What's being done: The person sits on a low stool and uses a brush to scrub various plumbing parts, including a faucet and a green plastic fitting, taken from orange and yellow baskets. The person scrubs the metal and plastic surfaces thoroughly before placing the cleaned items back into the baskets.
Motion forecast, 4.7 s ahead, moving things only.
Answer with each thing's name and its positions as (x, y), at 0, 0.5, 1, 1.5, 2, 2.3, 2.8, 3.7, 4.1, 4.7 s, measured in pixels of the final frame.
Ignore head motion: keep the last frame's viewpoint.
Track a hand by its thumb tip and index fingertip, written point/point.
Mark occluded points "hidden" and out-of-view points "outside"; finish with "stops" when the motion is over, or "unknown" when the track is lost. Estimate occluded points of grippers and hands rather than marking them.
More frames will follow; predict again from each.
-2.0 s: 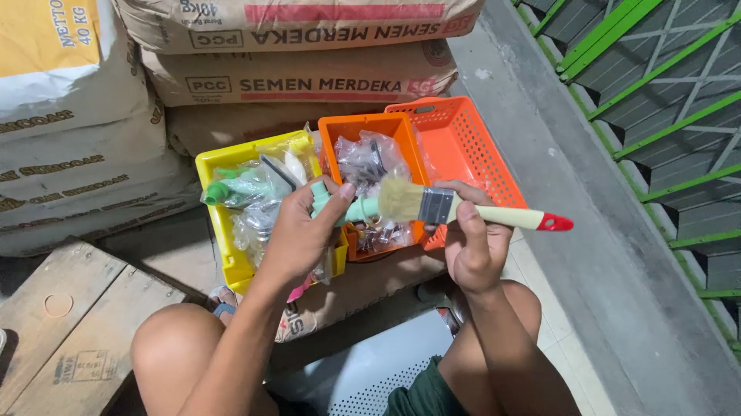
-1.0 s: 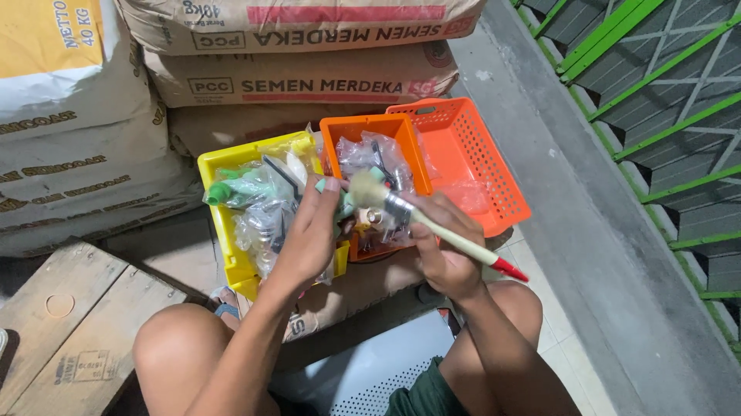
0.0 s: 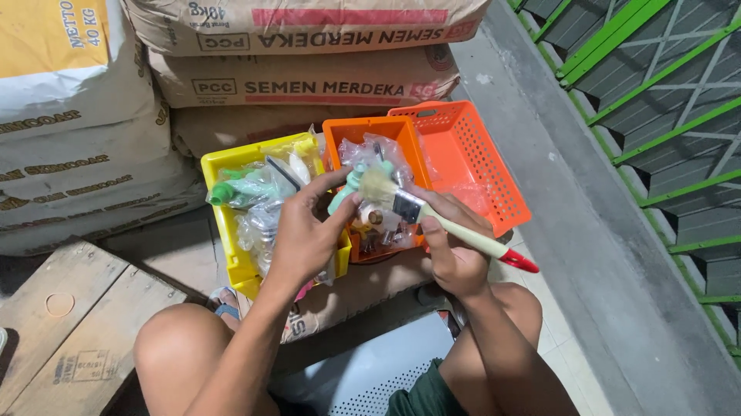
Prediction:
paintbrush with cream and red handle: (438, 218) (435, 216) (436, 219) (463, 235) (477, 247) (473, 231) (392, 190) stops
mint green plastic faucet: (352, 186) (341, 185) (339, 191) (360, 200) (363, 202) (357, 203) (323, 176) (331, 176) (311, 171) (350, 182)
small clear plastic bag: (469, 198) (469, 198) (469, 198) (469, 198) (469, 198) (469, 198) (469, 198) (449, 199) (447, 199) (466, 164)
left hand: (353, 194)/(348, 167) (346, 177)/(339, 160) (335, 162)/(353, 172) (364, 194)/(381, 201) (335, 175)/(367, 207) (334, 179)/(366, 228) (282, 163)/(320, 189) (348, 185)/(342, 188) (326, 179)/(319, 184) (358, 189)/(359, 207)
right hand: (425, 214)/(416, 191) (422, 220)/(412, 193) (441, 214)/(431, 183) (441, 223)/(432, 194) (442, 230)/(433, 202) (452, 212)/(448, 197) (380, 186)/(390, 183) (456, 220)/(458, 180) (462, 207)/(461, 203) (461, 186)/(455, 177)

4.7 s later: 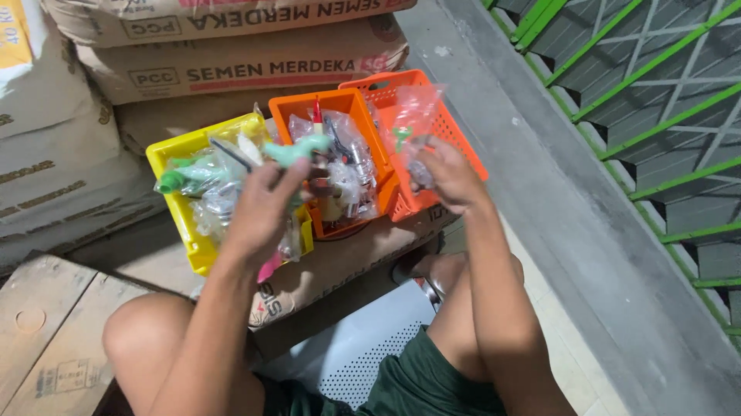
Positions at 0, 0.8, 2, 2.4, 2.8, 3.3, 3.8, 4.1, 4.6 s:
mint green plastic faucet: (295, 154) (325, 162) (384, 138) (420, 153) (369, 188) (386, 172) (386, 173) (387, 167) (369, 172)
small clear plastic bag: (413, 127) (317, 130) (383, 118) (336, 142) (337, 165) (344, 169) (344, 156) (345, 166) (343, 168)
left hand: (303, 159)/(309, 178) (338, 168)/(337, 179) (330, 170)/(337, 175) (303, 157)/(299, 167) (327, 165)/(312, 164) (331, 168)/(323, 155) (317, 165)/(311, 168) (326, 167)/(317, 170) (321, 159)/(314, 156)
right hand: (413, 150)/(408, 143) (351, 158)/(334, 159) (421, 136)/(400, 129) (439, 121)/(424, 127) (331, 196)/(353, 146) (363, 166)/(372, 148) (384, 171)/(388, 117) (394, 172)/(380, 140) (360, 184)/(358, 174)

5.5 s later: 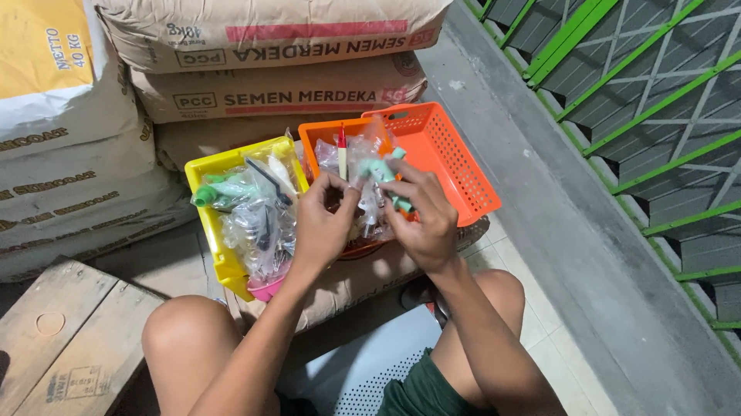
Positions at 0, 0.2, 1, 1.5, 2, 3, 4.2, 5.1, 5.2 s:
mint green plastic faucet: (384, 177) (386, 178) (389, 199) (386, 193) (409, 187) (387, 207) (364, 188) (356, 185) (357, 185)
small clear plastic bag: (368, 162) (370, 160) (372, 180) (374, 172) (375, 172) (365, 188) (359, 215) (362, 221) (362, 221)
left hand: (357, 185)/(354, 196) (353, 183)/(355, 200) (355, 178)/(360, 206) (347, 181)/(355, 190) (356, 179)/(358, 181) (367, 188)/(366, 189) (346, 182)/(354, 171) (355, 179)/(342, 171) (359, 181)/(344, 170)
right hand: (387, 192)/(380, 180) (388, 191)/(388, 179) (398, 209)/(405, 191) (395, 205)/(401, 192) (423, 197)/(440, 178) (372, 212)/(379, 185) (367, 206)/(368, 180) (373, 214)/(381, 217) (375, 214)/(383, 218)

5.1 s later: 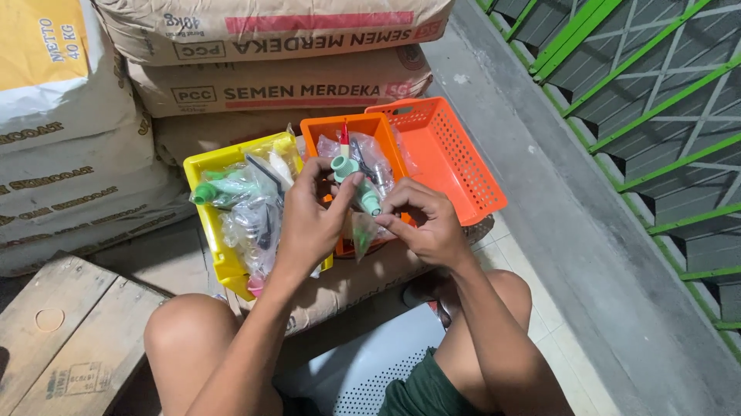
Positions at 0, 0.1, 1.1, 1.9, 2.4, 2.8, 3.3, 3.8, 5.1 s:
mint green plastic faucet: (358, 185) (359, 185) (365, 200) (368, 198) (363, 223) (370, 214) (369, 201) (374, 202) hidden
small clear plastic bag: (364, 222) (363, 222) (362, 207) (372, 205) (380, 218) (385, 202) (381, 207) (381, 207) (352, 229)
left hand: (356, 178)/(344, 170) (361, 180)/(345, 169) (362, 175)/(356, 147) (382, 212)/(383, 187) (360, 237)/(369, 209) (379, 225)/(391, 198) (364, 196)/(381, 183) (382, 202)/(389, 186) (362, 192)/(367, 165)
right hand: (376, 216)/(383, 219) (378, 215)/(386, 219) (363, 237)/(385, 152) (403, 194)/(409, 180) (438, 172)/(435, 176) (379, 196)/(360, 185) (410, 190)/(382, 205) (388, 192)/(398, 184) (370, 207)/(362, 201)

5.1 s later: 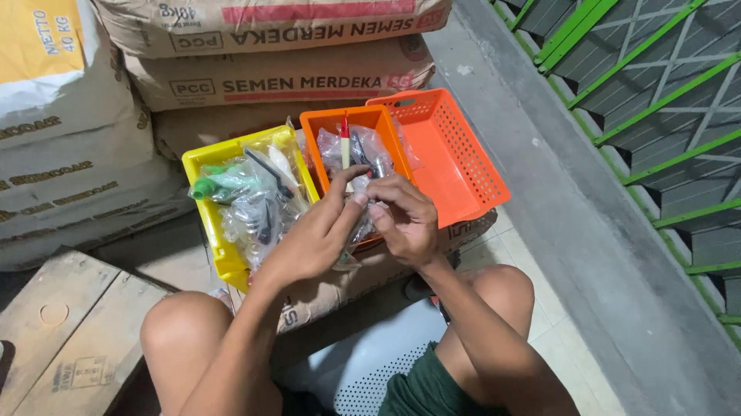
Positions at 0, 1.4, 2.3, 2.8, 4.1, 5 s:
small clear plastic bag: (353, 225) (438, 145) stops
metal faucet with black lever: (360, 150) (360, 150) (360, 150) (360, 150) (364, 158) (382, 178)
larger clear plastic bag: (359, 148) (359, 148) (359, 148) (359, 148) (361, 155) (378, 173)
left hand: (363, 187)/(368, 160) (237, 143)/(258, 116) (283, 151)/(289, 131) (307, 164)/(310, 147) (321, 170)/(325, 154) (374, 177)/(352, 144)
right hand: (371, 203)/(363, 196) (466, 140)/(479, 132) (358, 197)/(353, 170) (363, 216)/(355, 193) (375, 153)/(368, 130) (386, 145)/(392, 140)

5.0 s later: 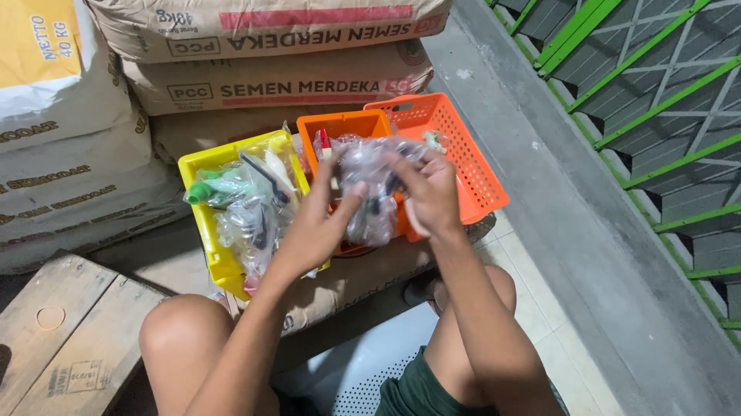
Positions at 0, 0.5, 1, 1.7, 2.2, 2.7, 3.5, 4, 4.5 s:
paintbrush with cream and red handle: (329, 159) (329, 159) (329, 159) (329, 159) (329, 159) (329, 159) (360, 170) (446, 132) (437, 150)
metal faucet with black lever: (373, 185) (372, 190) (318, 168) (343, 176) (388, 185) (368, 198) (398, 211) (456, 197) (459, 208)
larger clear plastic bag: (370, 179) (372, 180) (313, 138) (301, 159) (238, 135) (263, 108) (272, 96) (340, 147) (345, 150)
left hand: (369, 181)/(348, 148) (334, 169)/(354, 165) (316, 167)/(317, 146) (284, 133)/(283, 146) (196, 137)/(206, 140) (248, 140)/(242, 126) (258, 137)/(225, 118) (343, 179)/(326, 119) (360, 211)/(343, 201)
right hand: (383, 149)/(389, 144) (416, 157)/(401, 151) (389, 183)/(385, 145) (356, 195)/(341, 184) (435, 172)/(409, 174) (351, 213)/(355, 184) (375, 197)/(375, 186) (439, 163)/(438, 159) (423, 183)/(422, 179)

